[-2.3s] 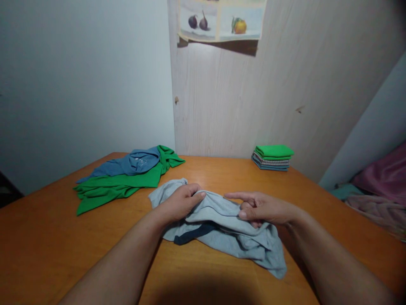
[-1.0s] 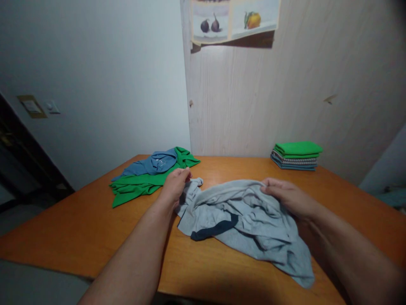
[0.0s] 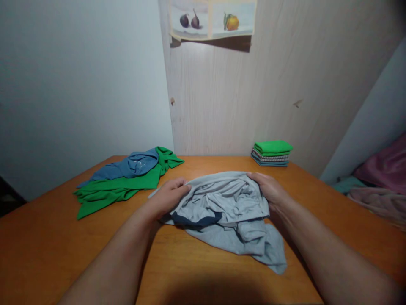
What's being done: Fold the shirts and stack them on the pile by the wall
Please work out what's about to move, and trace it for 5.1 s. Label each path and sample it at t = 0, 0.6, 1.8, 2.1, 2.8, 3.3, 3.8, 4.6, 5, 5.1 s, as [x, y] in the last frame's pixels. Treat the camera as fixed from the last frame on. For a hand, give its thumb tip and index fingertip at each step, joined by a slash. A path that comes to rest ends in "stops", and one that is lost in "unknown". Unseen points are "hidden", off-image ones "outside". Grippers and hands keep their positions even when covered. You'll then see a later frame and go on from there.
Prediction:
light grey polo shirt: [223, 213] [222, 212] [224, 212] [222, 211] [221, 209] [221, 214] [221, 214] [220, 218] [220, 221] [220, 222]
left hand: [194, 188]/[186, 193] [182, 177]/[179, 182] [179, 174]/[176, 179] [178, 174]/[175, 179] [176, 174]/[175, 178] [177, 175]/[175, 177] [196, 181]/[194, 178] [206, 206]/[212, 210] [206, 217]/[208, 223] [206, 210]/[207, 216]
right hand: [245, 175]/[248, 179] [247, 172]/[248, 179] [244, 174]/[246, 181] [246, 172]/[245, 180] [247, 171]/[247, 176] [244, 180]/[244, 173] [250, 170]/[253, 164] [233, 205]/[234, 207] [238, 232]/[238, 234] [239, 235]/[236, 234]

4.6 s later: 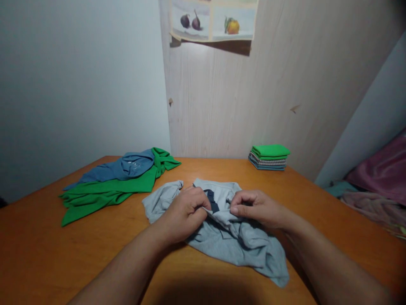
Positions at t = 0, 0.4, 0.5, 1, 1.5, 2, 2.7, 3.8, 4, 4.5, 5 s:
left hand: [204, 213]/[211, 217] [204, 224]/[206, 231] [203, 217]/[205, 223] [227, 235]/[219, 237] [215, 226]/[214, 226] [217, 249]/[208, 246] [208, 223]/[213, 215] [210, 227]/[211, 225] [211, 227]/[212, 226] [213, 218]/[214, 220] [213, 219]/[212, 217]
right hand: [232, 212]/[233, 214] [238, 242]/[238, 243] [239, 245]/[235, 243] [233, 211]/[233, 210] [247, 201]/[248, 202] [232, 193]/[229, 187] [221, 219]/[223, 225] [221, 228]/[223, 228] [220, 226]/[224, 227] [219, 223]/[223, 222] [224, 223]/[224, 224]

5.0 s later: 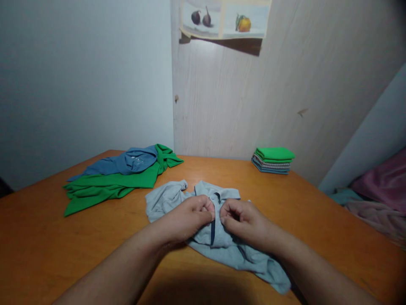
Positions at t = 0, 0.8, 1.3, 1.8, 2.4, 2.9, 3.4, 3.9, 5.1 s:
left hand: [214, 219]/[213, 216] [216, 214]/[213, 216] [217, 216]/[216, 218] [217, 216]/[216, 217] [219, 215]/[215, 207] [216, 216]/[213, 204] [219, 220]/[216, 205] [216, 220]/[216, 205] [214, 213]/[212, 200]
right hand: [225, 223]/[225, 224] [225, 216]/[226, 218] [223, 215]/[225, 216] [222, 219]/[224, 219] [223, 221]/[224, 224] [223, 225]/[224, 225] [223, 223]/[223, 226] [222, 223]/[224, 225] [222, 220]/[223, 220]

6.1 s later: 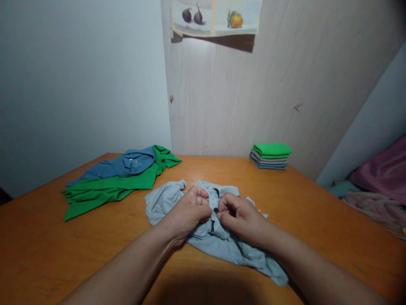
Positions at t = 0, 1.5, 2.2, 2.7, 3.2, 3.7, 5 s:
light grey polo shirt: [215, 229] [216, 228] [215, 227] [213, 226] [210, 224] [214, 220] [218, 228]
left hand: [211, 215]/[208, 197] [213, 211]/[209, 207] [209, 209]/[210, 208] [208, 211]/[211, 210] [212, 202]/[210, 207] [221, 195]/[219, 198] [223, 203]/[218, 201]
right hand: [221, 217]/[223, 216] [225, 209]/[223, 207] [221, 208]/[220, 208] [217, 208]/[214, 201] [216, 204]/[215, 201] [223, 192]/[221, 190] [225, 203]/[224, 197]

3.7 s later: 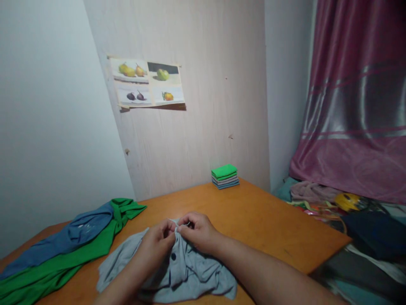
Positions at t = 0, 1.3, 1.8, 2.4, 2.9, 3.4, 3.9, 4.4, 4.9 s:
light grey polo shirt: [173, 263] [177, 270] stops
left hand: [177, 234]/[176, 238] [178, 242]/[175, 241] [175, 240]/[172, 239] [175, 246]/[175, 243] [177, 241]/[175, 244] [175, 244]/[171, 240] [174, 247]/[170, 238] [175, 248]/[171, 236] [176, 243]/[168, 235]
right hand: [179, 230]/[178, 228] [182, 241]/[181, 234] [184, 238]/[182, 240] [183, 237]/[183, 239] [182, 241]/[183, 241] [180, 245]/[183, 243] [179, 245]/[182, 241] [182, 245]/[182, 240] [182, 242]/[182, 238]

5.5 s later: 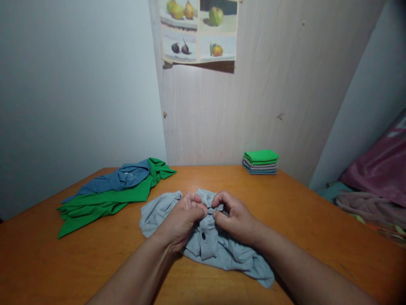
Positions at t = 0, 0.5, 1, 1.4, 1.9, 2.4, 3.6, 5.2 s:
light grey polo shirt: [207, 236] [207, 235] [207, 235] [207, 234] [208, 234] [208, 233] [209, 233] [215, 227]
left hand: [210, 211]/[201, 202] [211, 212]/[202, 203] [209, 214]/[202, 202] [209, 210]/[199, 199] [209, 211]/[215, 208] [210, 211]/[220, 204] [211, 226]/[211, 218] unknown
right hand: [216, 215]/[215, 209] [217, 212]/[216, 206] [214, 212]/[215, 206] [213, 211]/[213, 208] [211, 209]/[217, 210] [214, 209]/[218, 209] [228, 197]/[223, 188] [245, 176]/[243, 177]

